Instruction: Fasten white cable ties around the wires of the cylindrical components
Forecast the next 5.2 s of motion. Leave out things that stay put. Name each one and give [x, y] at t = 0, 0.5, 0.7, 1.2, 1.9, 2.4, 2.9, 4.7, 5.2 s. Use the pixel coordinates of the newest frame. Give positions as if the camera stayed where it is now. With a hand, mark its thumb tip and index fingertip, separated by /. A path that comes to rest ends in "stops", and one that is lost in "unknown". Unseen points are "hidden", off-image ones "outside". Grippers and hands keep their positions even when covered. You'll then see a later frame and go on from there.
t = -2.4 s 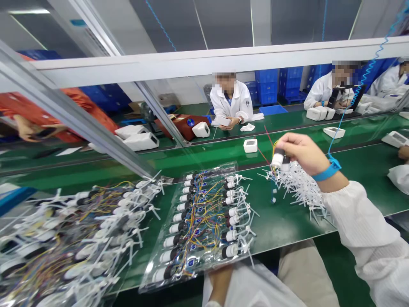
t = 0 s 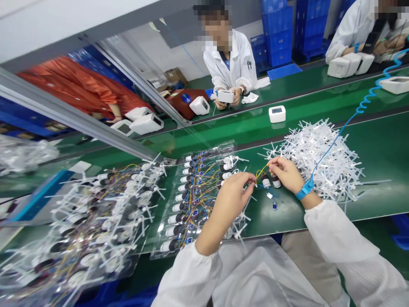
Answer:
black and white cylindrical component with wires: [275, 181] [273, 177] [270, 181] [273, 178] [282, 173] [287, 192] [294, 215] [274, 209] [274, 210]
black and white cylindrical component with wires: [266, 182] [264, 184] [264, 183] [267, 182] [272, 174] stops
white cross-shaped cable tie piece: hidden hidden hidden hidden hidden hidden hidden [315, 153] [291, 191]
left hand: [250, 184]/[256, 183] [252, 175]/[255, 176] [257, 175]/[260, 175] [251, 179]/[256, 175] [237, 178]/[239, 179] [282, 198]/[277, 179] [306, 218]/[305, 220] [281, 202]/[283, 199] unknown
right hand: [269, 168]/[268, 166] [260, 181]/[263, 171] [261, 175]/[258, 174] [273, 157]/[268, 162] [294, 148]/[284, 151] [281, 166]/[271, 175] [273, 177]/[268, 190] [311, 157]/[314, 151] [284, 196]/[287, 189]

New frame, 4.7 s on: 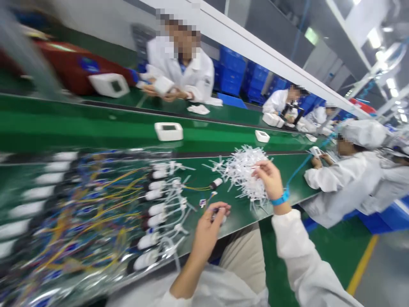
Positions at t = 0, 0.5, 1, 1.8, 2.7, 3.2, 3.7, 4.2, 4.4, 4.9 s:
black and white cylindrical component with wires: [219, 216] [220, 215] [222, 214] [211, 216] [206, 216] [222, 215] [221, 207] [219, 205] [220, 206] [220, 209]
white cross-shaped cable tie piece: [257, 168] [239, 194] [231, 209] [230, 204] [221, 201] [235, 197] [235, 199] stops
right hand: [255, 170]/[256, 167] [234, 198]/[236, 193] [227, 214]/[226, 209] [231, 205]/[225, 198] [229, 202]/[228, 200] [228, 204]/[224, 203] [227, 205]/[227, 206] [226, 203]/[226, 202] [227, 204]/[227, 203] [228, 202]/[230, 202]

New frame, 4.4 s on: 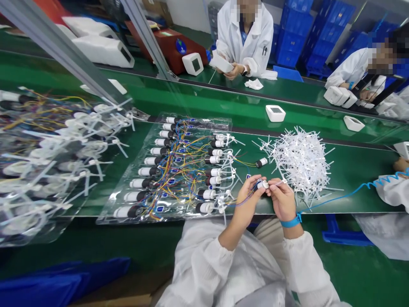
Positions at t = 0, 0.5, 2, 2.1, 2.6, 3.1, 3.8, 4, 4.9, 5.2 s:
black and white cylindrical component with wires: [261, 185] [261, 188] [262, 193] [262, 193] [261, 193] [261, 196] [266, 195] [265, 195] [261, 192] [262, 191]
white cross-shaped cable tie piece: [277, 184] [276, 185] [278, 182] [278, 182] [279, 185] [281, 190] [287, 189] [287, 189] [283, 186] [281, 185]
left hand: [264, 187]/[261, 177] [263, 189]/[261, 180] [264, 191]/[263, 190] [265, 192]/[262, 190] [265, 193]/[263, 192] [269, 197]/[266, 195] [273, 199]/[269, 191] [272, 198]/[268, 192] [266, 195]/[266, 190] [268, 192]/[266, 188]
right hand: [268, 186]/[269, 184] [271, 184]/[271, 184] [267, 189]/[268, 189] [267, 189]/[267, 190] [266, 190]/[267, 192] [268, 195]/[269, 195] [276, 191]/[276, 193] [274, 192]/[275, 192] unknown

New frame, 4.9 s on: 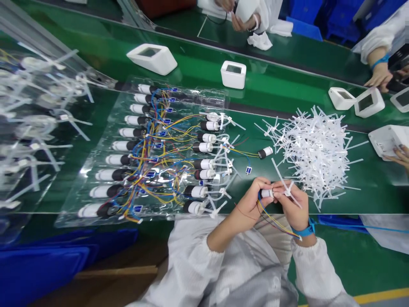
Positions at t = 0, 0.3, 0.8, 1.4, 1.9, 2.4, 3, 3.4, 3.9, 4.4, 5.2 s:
white cross-shaped cable tie piece: [293, 187] [291, 186] [289, 188] [286, 189] [290, 188] [288, 187] [284, 192] [281, 190] [279, 196] [272, 184] [273, 184]
left hand: [271, 199]/[271, 190] [274, 197]/[271, 188] [273, 199]/[270, 192] [272, 198]/[271, 192] [265, 186]/[264, 173] [262, 183]/[263, 174] [256, 181]/[259, 180] [259, 182]/[263, 180] [261, 181]/[263, 176] [261, 182]/[260, 176] [269, 187]/[268, 183]

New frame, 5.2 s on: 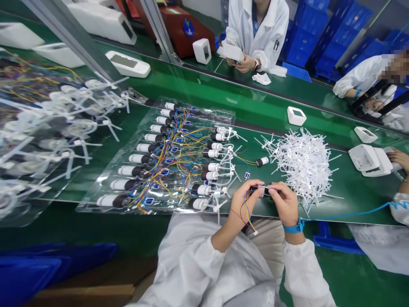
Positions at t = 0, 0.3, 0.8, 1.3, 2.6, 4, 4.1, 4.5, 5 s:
black and white cylindrical component with wires: [259, 191] [260, 192] [260, 192] [259, 194] [261, 195] [262, 197] [260, 197] [259, 201] [261, 203]
white cross-shaped cable tie piece: [267, 188] [267, 188] [268, 189] [268, 191] [268, 192] [268, 192] [268, 193] [267, 197] [269, 199]
left hand: [264, 189]/[262, 186] [264, 190]/[265, 188] [265, 190]/[265, 189] [265, 191]/[266, 191] [266, 192]/[268, 192] [266, 192]/[268, 189] [266, 193]/[268, 190] [267, 193]/[269, 190] [251, 188]/[257, 186]

